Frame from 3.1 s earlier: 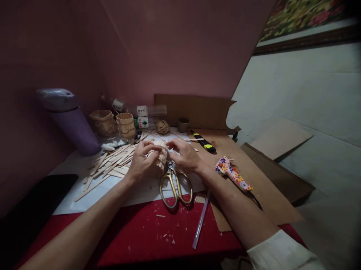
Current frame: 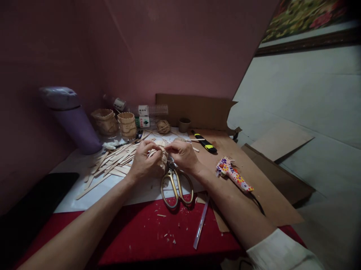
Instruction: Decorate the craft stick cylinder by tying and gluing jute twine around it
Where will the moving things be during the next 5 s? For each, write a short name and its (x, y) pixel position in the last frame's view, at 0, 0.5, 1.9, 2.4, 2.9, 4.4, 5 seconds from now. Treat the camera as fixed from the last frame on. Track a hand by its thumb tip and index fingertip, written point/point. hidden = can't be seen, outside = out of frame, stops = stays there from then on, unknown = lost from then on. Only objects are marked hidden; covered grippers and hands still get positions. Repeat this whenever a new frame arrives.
craft stick cylinder: (161, 157) (160, 157) (161, 157) (161, 157) (160, 157) (155, 157) (152, 156)
jute twine strand: (164, 151) (164, 151) (164, 151) (165, 151) (165, 151) (160, 151) (157, 153)
left hand: (161, 151)/(161, 152) (161, 151)/(161, 152) (160, 151)/(164, 150) (160, 150)/(163, 151) (160, 149)/(160, 147) (154, 150)/(148, 136) (152, 151)/(140, 132)
right hand: (169, 151)/(163, 152) (169, 152)/(163, 153) (170, 152)/(165, 153) (171, 152)/(166, 154) (170, 154)/(165, 155) (162, 152)/(163, 139) (158, 156)/(159, 138)

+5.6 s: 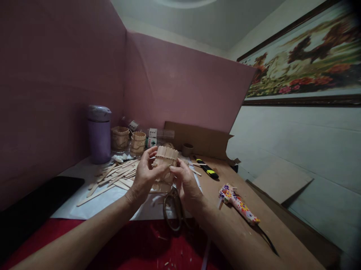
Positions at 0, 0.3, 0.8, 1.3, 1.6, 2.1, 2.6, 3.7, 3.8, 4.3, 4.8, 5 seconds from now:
left hand: (169, 163)/(159, 148) (163, 152)/(166, 150) (172, 163)/(164, 151) (170, 164)/(164, 152) (173, 166)/(166, 151) (172, 164)/(166, 152) (169, 164)/(165, 155) (170, 163)/(161, 149) stops
right hand: (171, 167)/(169, 155) (172, 167)/(170, 157) (173, 167)/(170, 156) (171, 169)/(169, 158) (173, 169)/(170, 159) (172, 169)/(169, 159) (172, 167)/(178, 156) (171, 170)/(171, 170) (171, 170)/(170, 170) (172, 172)/(169, 173) (173, 172)/(170, 168) (174, 169)/(168, 167)

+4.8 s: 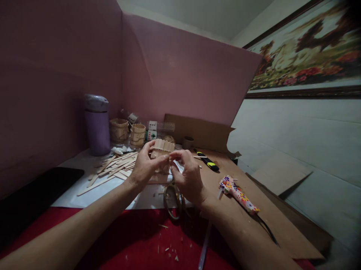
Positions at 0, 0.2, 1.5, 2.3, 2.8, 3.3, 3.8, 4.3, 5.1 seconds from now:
left hand: (171, 154)/(160, 141) (172, 154)/(160, 142) (170, 156)/(157, 139) (173, 157)/(164, 142) (171, 159)/(167, 149) (171, 157)/(162, 142) (170, 156)/(160, 138) (171, 157)/(160, 140) (174, 159)/(166, 149)
right hand: (173, 162)/(169, 159) (174, 159)/(168, 158) (170, 162)/(171, 163) (175, 162)/(173, 163) (173, 164)/(172, 167) (172, 163)/(172, 166) (171, 160)/(170, 163) (173, 163)/(171, 164) (175, 163)/(174, 166)

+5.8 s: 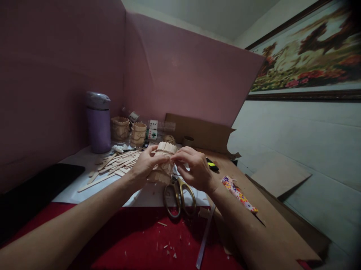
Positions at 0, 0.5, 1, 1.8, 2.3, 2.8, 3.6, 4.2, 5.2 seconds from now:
left hand: (172, 157)/(165, 148) (175, 162)/(166, 145) (175, 164)/(168, 147) (174, 158)/(172, 151) (174, 156)/(167, 146) (175, 157)/(168, 146) (174, 157)/(169, 151) (174, 156)/(170, 155) (175, 158)/(170, 152)
right hand: (176, 161)/(171, 162) (173, 157)/(174, 159) (174, 159)/(174, 160) (175, 160)/(174, 163) (176, 160)/(175, 161) (177, 162)/(175, 163) (177, 159)/(176, 161) (175, 162)/(174, 164) (179, 163)/(178, 165)

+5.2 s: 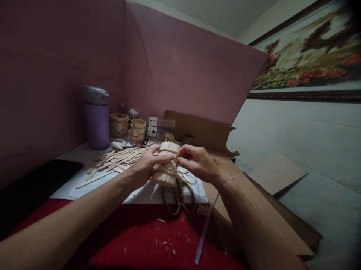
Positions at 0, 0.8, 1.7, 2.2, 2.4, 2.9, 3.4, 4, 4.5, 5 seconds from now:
craft stick cylinder: (166, 164) (164, 166) (163, 163) (162, 164) (162, 164) (162, 165) (163, 165) (163, 172) stops
jute twine strand: (176, 160) (174, 163) (170, 158) (170, 159) (170, 160) (171, 161) (172, 161) (173, 169) stops
left hand: (175, 155)/(170, 149) (176, 160)/(170, 150) (171, 155)/(169, 148) (170, 158)/(168, 148) (171, 159)/(168, 148) (172, 161)/(169, 147) (173, 160)/(170, 151) (175, 167)/(180, 157) (176, 167)/(180, 159) (174, 167)/(180, 155)
right hand: (179, 160)/(178, 163) (178, 164)/(176, 166) (170, 155)/(173, 147) (169, 157)/(173, 148) (169, 158)/(172, 148) (169, 160)/(172, 151) (171, 159)/(172, 148) (171, 166)/(169, 151) stops

